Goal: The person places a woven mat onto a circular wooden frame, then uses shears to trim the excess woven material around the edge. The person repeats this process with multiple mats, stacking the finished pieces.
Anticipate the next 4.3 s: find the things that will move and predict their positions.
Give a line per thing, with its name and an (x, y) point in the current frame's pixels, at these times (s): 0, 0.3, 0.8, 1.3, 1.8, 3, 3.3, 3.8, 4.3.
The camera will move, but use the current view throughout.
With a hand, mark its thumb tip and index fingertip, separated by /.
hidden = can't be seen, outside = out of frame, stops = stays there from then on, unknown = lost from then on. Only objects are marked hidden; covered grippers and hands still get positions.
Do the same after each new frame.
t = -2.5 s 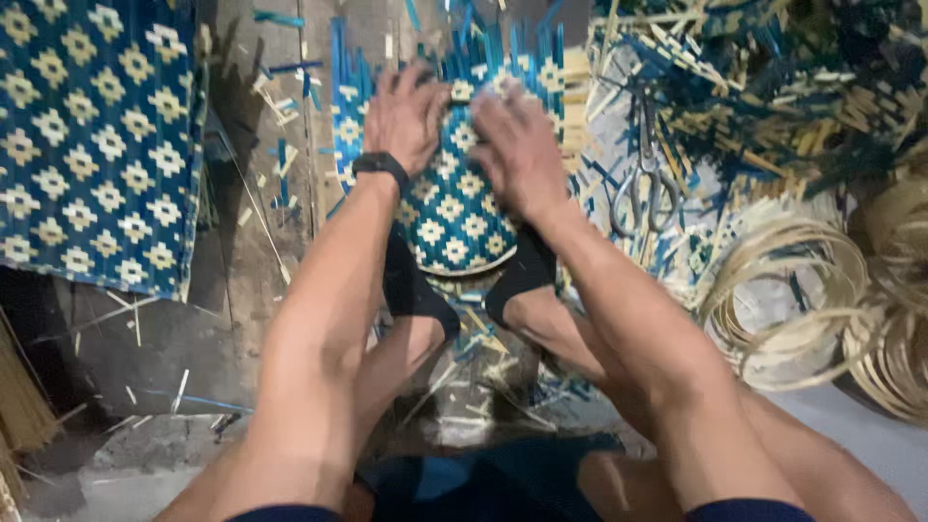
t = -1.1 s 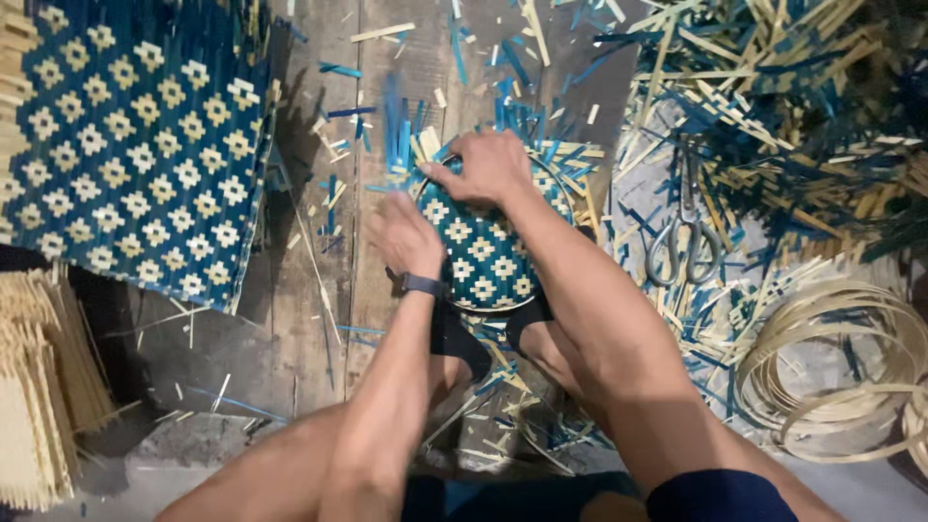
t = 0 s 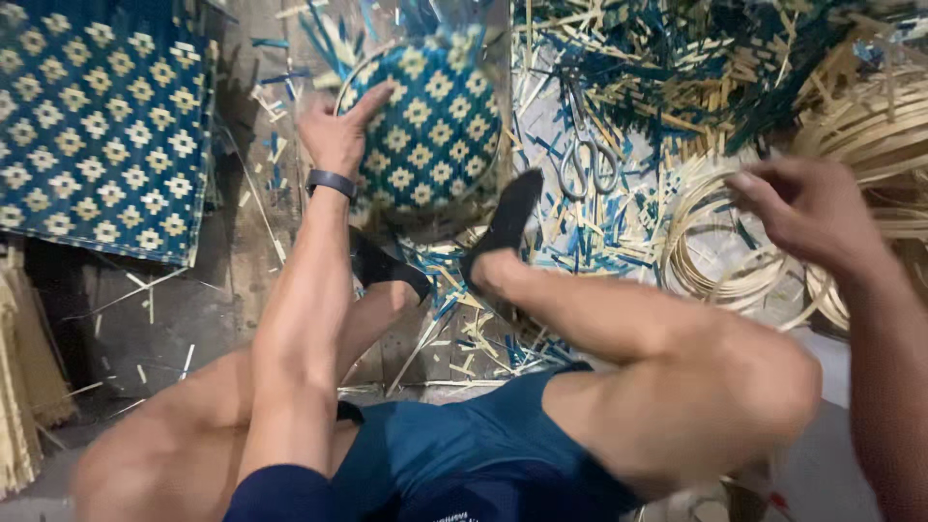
blue patterned woven mat with bamboo rim: (423, 123) (462, 101) (437, 159) (448, 156) (449, 159) (452, 168) (449, 170) (448, 173) (441, 184)
round wooden mold: hidden (451, 138) (433, 182) (440, 157) (443, 161) (451, 166) (450, 168) (452, 173) (448, 180)
large metal shears: (583, 138) (583, 138) (581, 156) (549, 219) (535, 191) (538, 185) (525, 161) (524, 153) (557, 159)
bunch of woven strip trimmings: hidden hidden hidden hidden hidden hidden (499, 137) (496, 146) (531, 153)
left hand: (382, 94)/(348, 119) (430, 211)/(428, 180) (453, 176)/(396, 159) (472, 164)/(405, 135) (477, 175)/(413, 133) (475, 198)/(433, 129) (473, 202)/(437, 129) (457, 213)/(450, 137) (452, 211)/(466, 146)
right hand: (728, 182)/(728, 179) (622, 218)/(618, 228) (577, 192)/(602, 173) (545, 239)/(556, 228) (533, 199)/(552, 199) (544, 183)/(569, 176) (536, 163)/(555, 145) (533, 152)/(549, 138) (544, 169)/(570, 142)

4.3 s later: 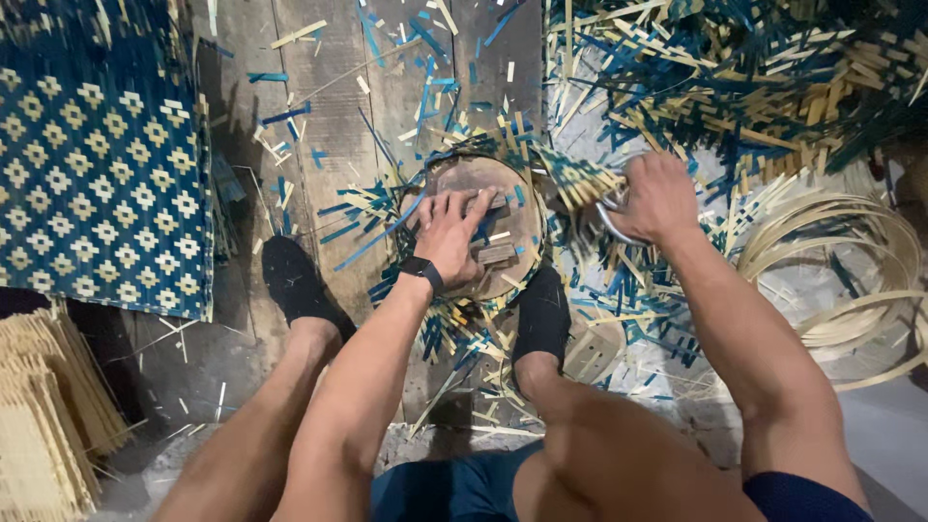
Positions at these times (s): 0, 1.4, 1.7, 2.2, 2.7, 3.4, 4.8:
large metal shears: (609, 206) hidden hidden hidden (538, 175) (582, 191) (546, 173)
bunch of woven strip trimmings: (577, 181) (566, 211) (568, 218) (572, 222) (533, 267) (566, 222) (567, 214)
left hand: (477, 261)/(494, 188) (501, 216)/(433, 187) (504, 228)/(443, 182) (508, 240)/(458, 180) (503, 262)/(484, 185) (489, 261)/(446, 185) (490, 278)/(497, 211)
right hand: (592, 202)/(629, 169) (582, 210)/(597, 201) (586, 214)/(593, 204) (588, 189)/(589, 179) (566, 188)/(582, 163) (574, 197)/(596, 187) (570, 203)/(588, 173)

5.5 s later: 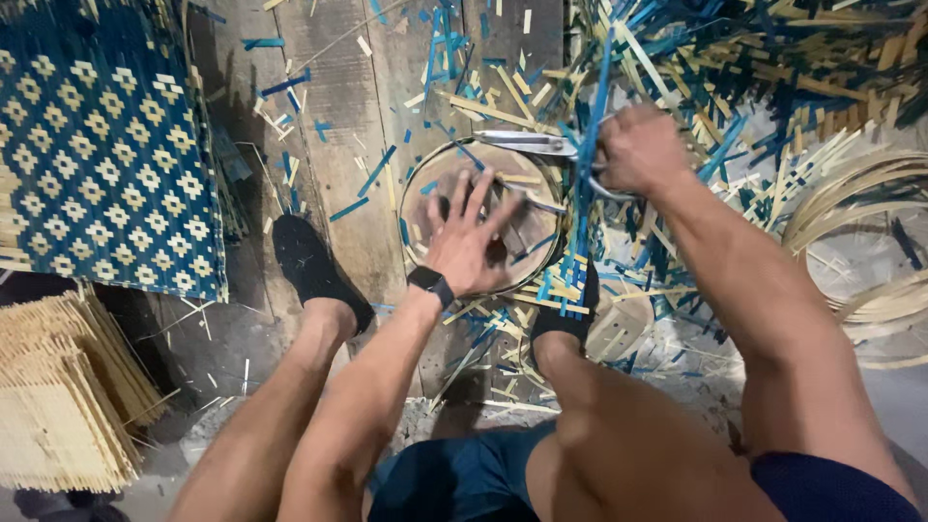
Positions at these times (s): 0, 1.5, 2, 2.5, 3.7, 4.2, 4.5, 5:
blue patterned woven mat with bamboo rim: (481, 215) (500, 231) (500, 231) (500, 231) (496, 227) (485, 225) (467, 204) (476, 198)
round wooden mold: (481, 215) (500, 231) (500, 231) (500, 231) (497, 224) (493, 216) (476, 192) (490, 181)
large metal shears: (566, 146) (834, 41) (684, 271) (721, 170) stops
bunch of woven strip trimmings: (592, 181) (694, 105) (703, 90) hidden hidden hidden hidden hidden
left hand: (507, 270)/(509, 195) (473, 122)/(470, 120) (457, 142)/(452, 133) (480, 98)/(467, 81) (431, 196)/(420, 189) (433, 240)/(432, 242) (411, 239)/(421, 239) (384, 244)/(382, 243)
right hand: (593, 159)/(610, 129) (792, 86)/(815, 79) (692, 284)/(708, 275) (669, 220)/(692, 207) (572, 228)/(583, 219) (571, 217)/(580, 212) (564, 209)/(571, 202) (573, 217)/(578, 209)

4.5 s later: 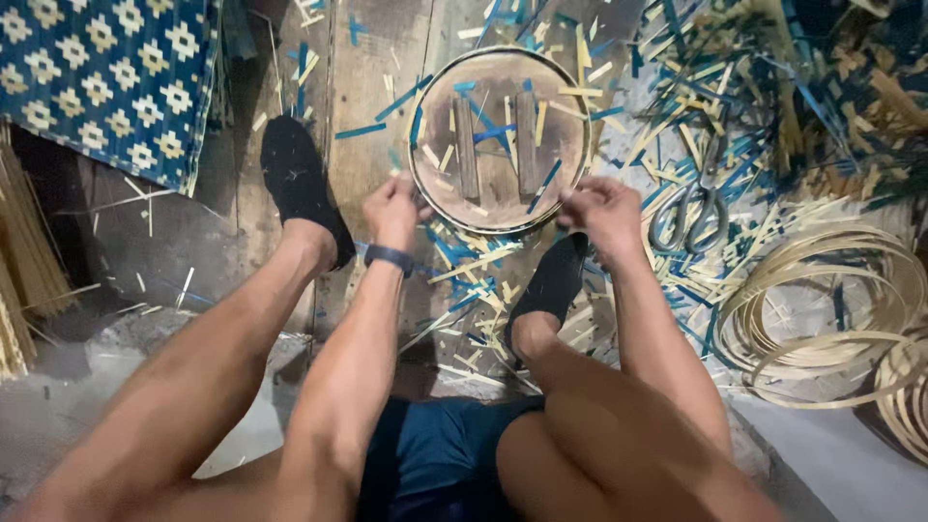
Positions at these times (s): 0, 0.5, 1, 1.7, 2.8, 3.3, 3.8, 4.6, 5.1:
blue patterned woven mat with bamboo rim: (500, 141) (521, 132) (517, 119) (586, 121) outside stops
round wooden mold: (500, 141) (519, 133) (512, 119) (575, 171) (524, 128) (501, 128) (501, 128) hidden hidden
blue patterned woven mat: hidden hidden hidden hidden outside outside outside (525, 122) (529, 119)
left hand: (405, 173)/(413, 177) (381, 164)/(377, 164) (477, 217)/(477, 213) (522, 195)/(507, 144) (458, 100)/(448, 87) (234, 94)/(156, 45) (177, 38)/(160, 19) (429, 142)/(399, 103) (427, 112)/(424, 110)
right hand: (570, 190)/(576, 187) (576, 200)/(581, 196) (557, 199)/(566, 199) (605, 146)/(578, 135) (622, 165)/(573, 155) (584, 204)/(564, 206) (592, 197)/(571, 196) (605, 154)/(607, 145) (609, 155)/(611, 146)

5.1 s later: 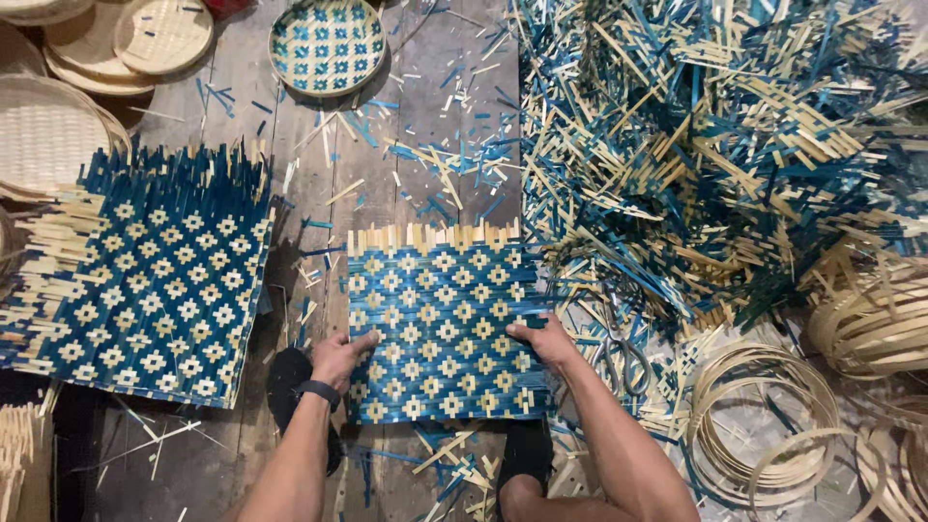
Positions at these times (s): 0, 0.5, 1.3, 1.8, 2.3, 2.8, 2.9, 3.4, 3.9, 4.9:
thin bamboo hoop: hidden (769, 406) (778, 411) (795, 314) (502, 328) (517, 493) (506, 517) (521, 511) (451, 370) (452, 335)
left hand: (375, 340)/(374, 338) (375, 343)/(374, 344) (308, 353)/(291, 346) (409, 325)/(408, 305) (365, 307)/(397, 317) (407, 360)/(436, 381) (401, 347)/(430, 403) (408, 334)/(430, 393) (328, 332)/(351, 349) (386, 341)/(379, 337)
right hand: (512, 331)/(513, 324) (664, 351)/(713, 351) (731, 432)/(734, 422) outside/(901, 327) (604, 247)/(575, 256) (451, 381)/(449, 372) (441, 412)/(432, 406) (427, 408)/(420, 397) (568, 292)/(550, 325) (517, 323)/(519, 313)

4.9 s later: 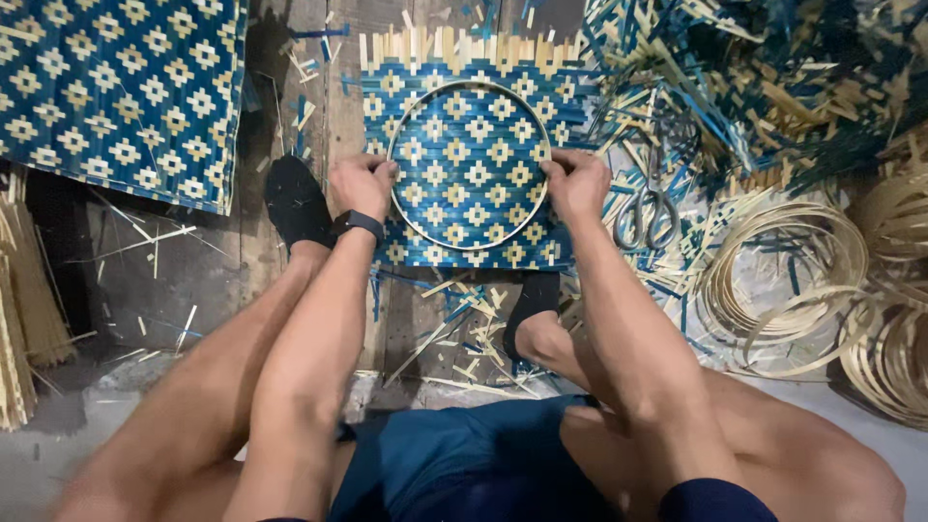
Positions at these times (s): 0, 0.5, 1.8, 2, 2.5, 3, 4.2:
blue patterned woven mat: (471, 157) (471, 157) (500, 129) (513, 144) (498, 146) (490, 157) (476, 191)
thin bamboo hoop: (470, 165) (467, 154) (500, 163) (509, 173) (499, 166) (483, 183) (478, 194)
left hand: (389, 164)/(382, 159) (389, 143)/(388, 128) (460, 111)/(457, 85) (488, 91)/(488, 76) (486, 95)/(487, 82) (475, 93)/(478, 85) (465, 106)/(457, 112)
right hand: (548, 161)/(551, 150) (542, 157)/(547, 148) (477, 232)/(472, 179) (470, 228)/(456, 198) (465, 227)/(455, 201) (490, 255)/(457, 196) (516, 112)/(524, 124)

